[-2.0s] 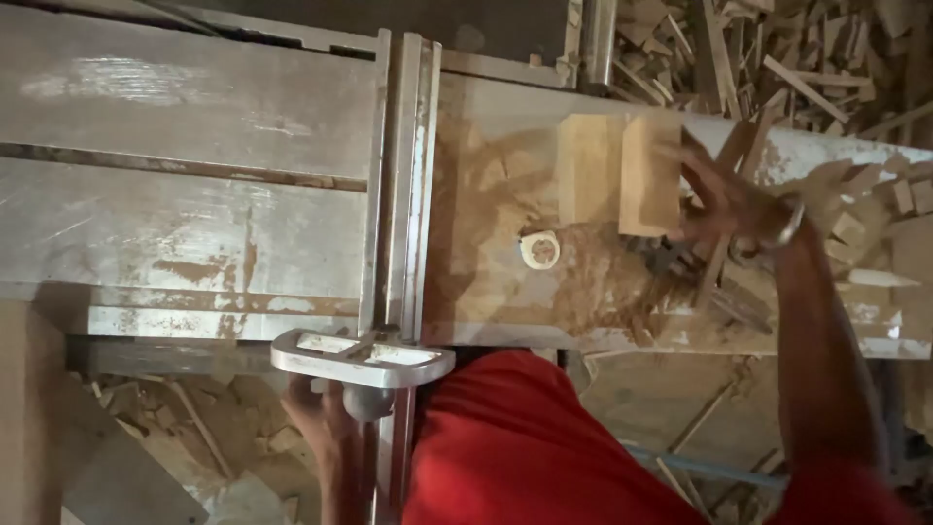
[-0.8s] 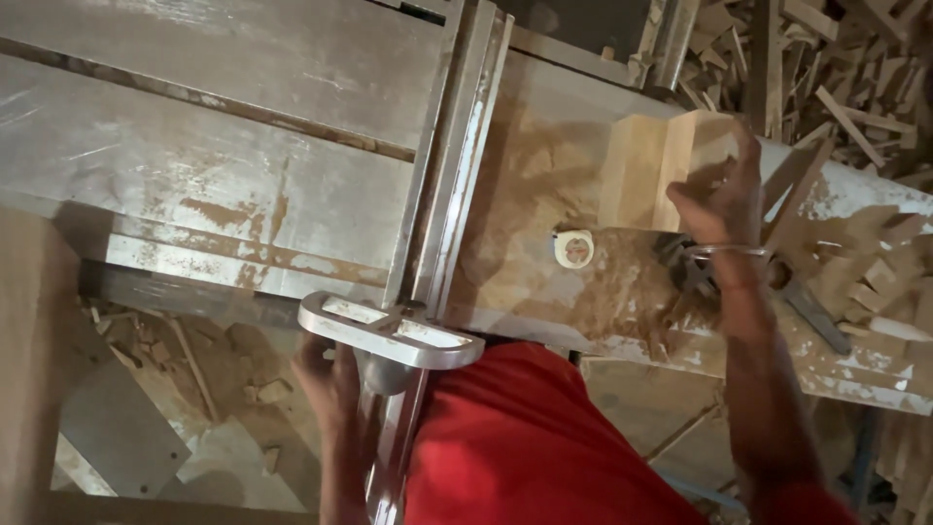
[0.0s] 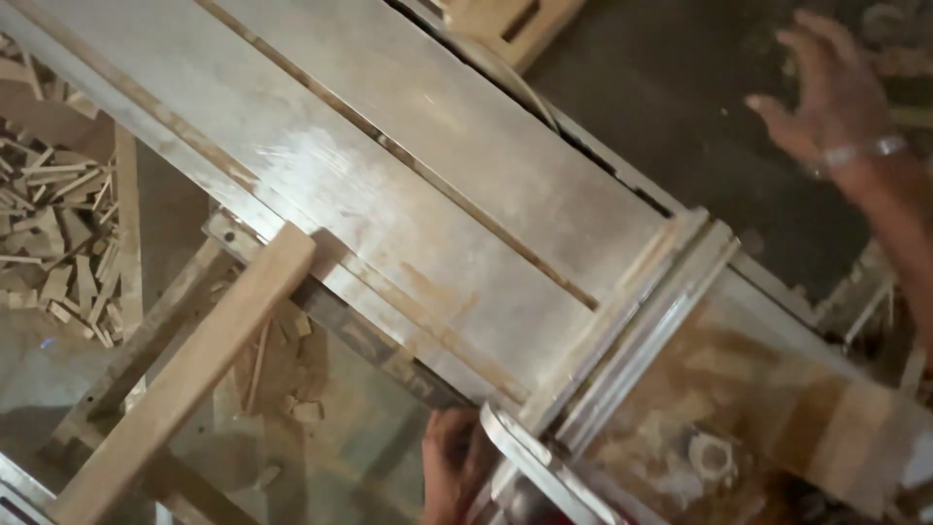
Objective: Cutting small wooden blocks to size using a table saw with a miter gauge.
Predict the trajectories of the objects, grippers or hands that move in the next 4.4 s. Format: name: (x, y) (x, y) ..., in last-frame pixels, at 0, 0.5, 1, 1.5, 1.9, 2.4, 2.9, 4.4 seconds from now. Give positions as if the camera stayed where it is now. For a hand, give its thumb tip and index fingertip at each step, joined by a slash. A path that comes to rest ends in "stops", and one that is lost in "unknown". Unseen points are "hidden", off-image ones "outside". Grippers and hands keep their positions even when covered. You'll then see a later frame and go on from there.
long pale wooden plank: (518, 22) outside (638, 55) (672, 129) (675, 136) (683, 137) (689, 127) (735, 110)
metal sliding saw table with miter fence: (620, 343) (620, 343) (620, 343) (620, 343) (620, 343) (620, 343) (620, 343) (637, 319)
left hand: (481, 427)/(481, 423) (484, 442)/(480, 440) (450, 416)/(451, 413) (486, 330)/(486, 311) (601, 307)/(580, 259) (658, 344)/(592, 244) (663, 328)/(604, 242) (669, 324)/(612, 246)
right hand: (768, 102)/(793, 36) outside (680, 71)/(654, 47) (681, 171)/(667, 161) (699, 186)/(682, 176) (710, 149)/(688, 139) (711, 169)/(703, 126) (550, 388)/(571, 380)

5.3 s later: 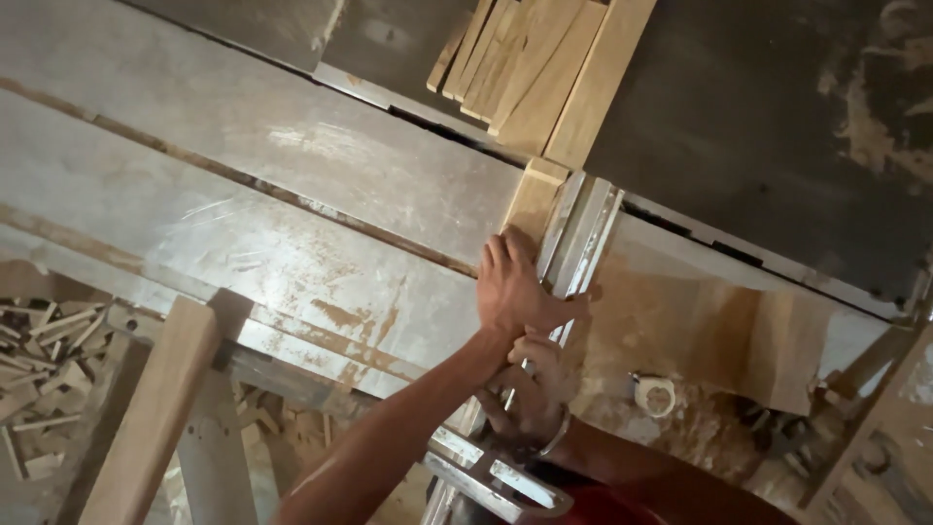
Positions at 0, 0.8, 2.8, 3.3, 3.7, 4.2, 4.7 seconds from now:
long pale wooden plank: (605, 73) outside outside outside outside (450, 91) (458, 125)
metal sliding saw table with miter fence: (554, 292) (560, 300) (574, 287) stops
left hand: (592, 297)/(516, 241) (545, 294)/(535, 250) unknown
right hand: (471, 385)/(497, 383) (475, 405)/(492, 404) (575, 18)/outside outside outside (595, 53)/(577, 46) (610, 69)/(569, 74)

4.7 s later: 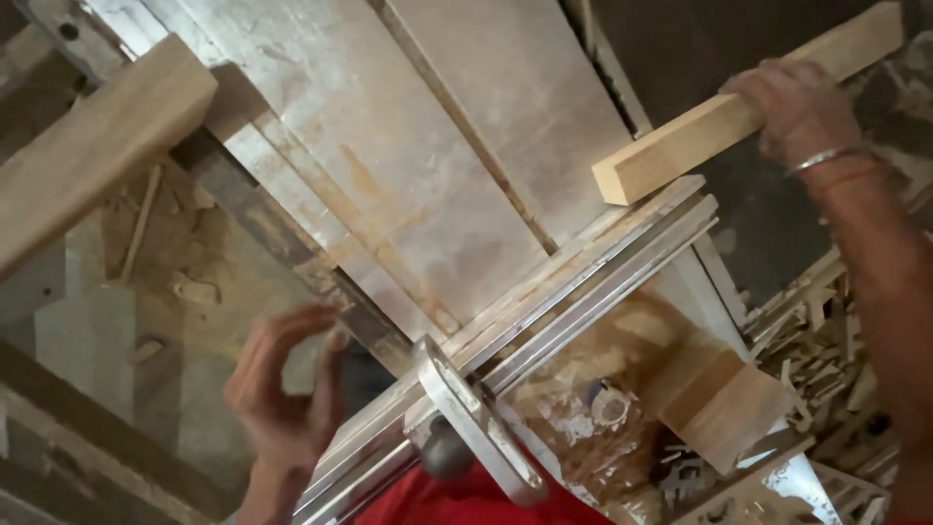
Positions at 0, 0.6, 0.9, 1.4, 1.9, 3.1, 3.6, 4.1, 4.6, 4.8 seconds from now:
long pale wooden plank: (751, 105) (692, 112) (666, 107) (653, 115) (644, 121) (644, 130) (652, 133) (719, 116) (815, 127) (857, 123)
metal sliding saw table with miter fence: (583, 289) (583, 289) (583, 289) (583, 289) (583, 289) (583, 289) (583, 289) (583, 289) (563, 286) (567, 283)
left hand: (321, 325)/(320, 316) (548, 227)/(578, 160) (542, 223)/(580, 175) (529, 219)/(576, 182) (552, 217)/(574, 187) (556, 211)/(572, 193) (558, 208)/(573, 191) (570, 207)/(577, 188) (572, 225)/(578, 195) (586, 236)/(582, 192)
right hand: (768, 117)/(737, 91) (746, 99)/(710, 81) (747, 118)/(701, 85) (744, 128)/(696, 92) (730, 123)/(699, 100) (725, 139)/(691, 104) (722, 143)/(692, 105) (568, 249)/(588, 183) (570, 245)/(592, 188) (569, 240)/(593, 188)

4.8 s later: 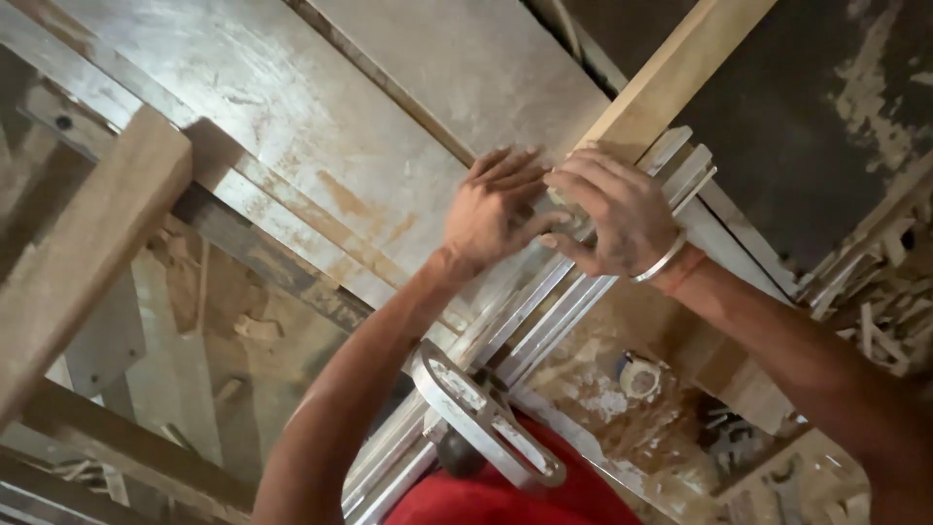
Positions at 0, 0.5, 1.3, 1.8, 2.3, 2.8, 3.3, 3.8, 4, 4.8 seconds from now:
long pale wooden plank: (685, 61) (735, 49) outside stops
small wooden block: hidden hidden (635, 148) (637, 149) (622, 152) (646, 131) (750, 202) (775, 335) (774, 334) hidden
metal sliding saw table with miter fence: (571, 274) (582, 272) (597, 263) (590, 266) (576, 275) (618, 260) (596, 244) stops
left hand: (567, 224)/(555, 179) (567, 206)/(554, 182) (562, 205)/(558, 184) (568, 208)/(559, 196) (556, 214)/(553, 188) (529, 241)/(538, 217) (512, 239)/(523, 221) (503, 233)/(514, 212) (505, 235)/(516, 216) (507, 273)/(516, 233)
right hand: (537, 238)/(554, 176) (544, 247)/(558, 176) (549, 248)/(565, 182) (549, 243)/(566, 183) (546, 245)/(560, 186) (622, 177)/(701, 49) (639, 257)/(833, 133) (737, 401)/(784, 274) (735, 400)/(800, 283) outside

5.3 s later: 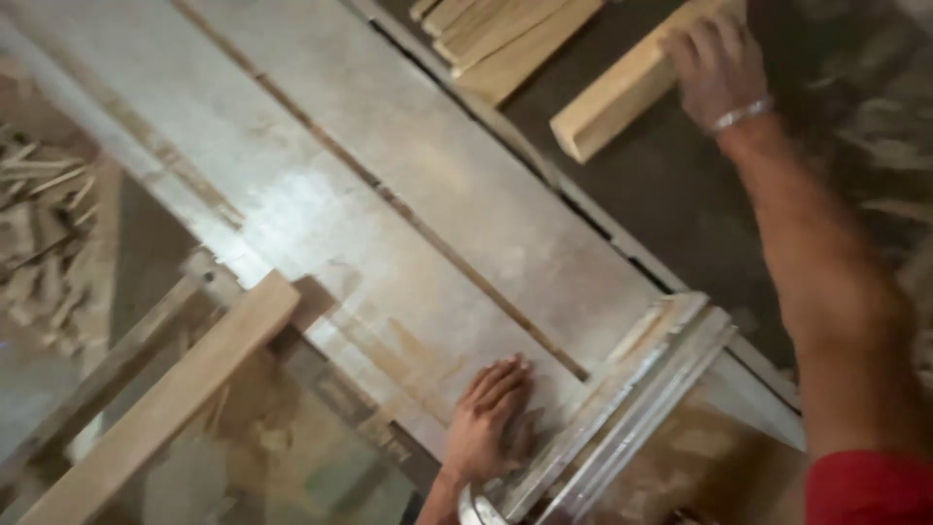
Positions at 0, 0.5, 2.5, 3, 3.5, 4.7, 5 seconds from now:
long pale wooden plank: (649, 76) (722, 262) (609, 244) (564, 270) (568, 267) (656, 269) (681, 268)
metal sliding saw table with miter fence: (624, 408) (624, 408) (624, 408) (624, 408) (624, 408) (591, 388) (588, 388)
left hand: (525, 420)/(529, 383) (578, 398)/(572, 315) (555, 316)/(563, 294) (557, 315)/(563, 296) (547, 319)/(560, 297) (547, 333)/(568, 311) (546, 330)/(569, 310)
right hand: (689, 67)/(674, 57) (703, 237)/(724, 245) (751, 174)/(741, 165) unknown

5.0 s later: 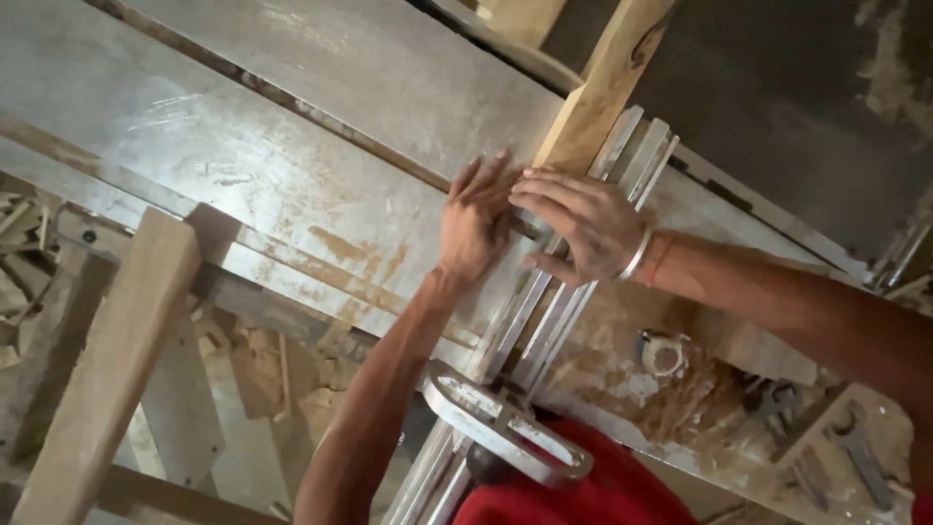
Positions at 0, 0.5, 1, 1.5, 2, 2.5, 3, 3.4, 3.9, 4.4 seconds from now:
long pale wooden plank: (615, 73) (660, 52) (660, 52) (660, 52) hidden hidden hidden hidden hidden hidden
small wooden block: hidden (573, 145) (572, 146) (562, 147) (565, 144) (729, 115) (885, 326) (839, 336) (835, 311) hidden
long notched wooden beam: (109, 372) (109, 372) (109, 372) (109, 372) (109, 372) (109, 372) (109, 372) (109, 372) (109, 372) outside
left hand: (509, 214)/(528, 186) (506, 218)/(529, 188) (508, 219)/(526, 191) (505, 220)/(524, 191) (451, 232)/(454, 211) (444, 243)/(444, 224) (447, 228)/(452, 214) (445, 225)/(451, 210) (384, 268)/(381, 242) (177, 421)/(39, 435)
right hand: (520, 264)/(517, 193) (522, 263)/(521, 198) (519, 261)/(515, 200) (511, 261)/(507, 204) (564, 193)/(598, 56) (719, 210)/(820, 15) (844, 389)/outside (817, 408)/(884, 283) (862, 379)/outside unknown

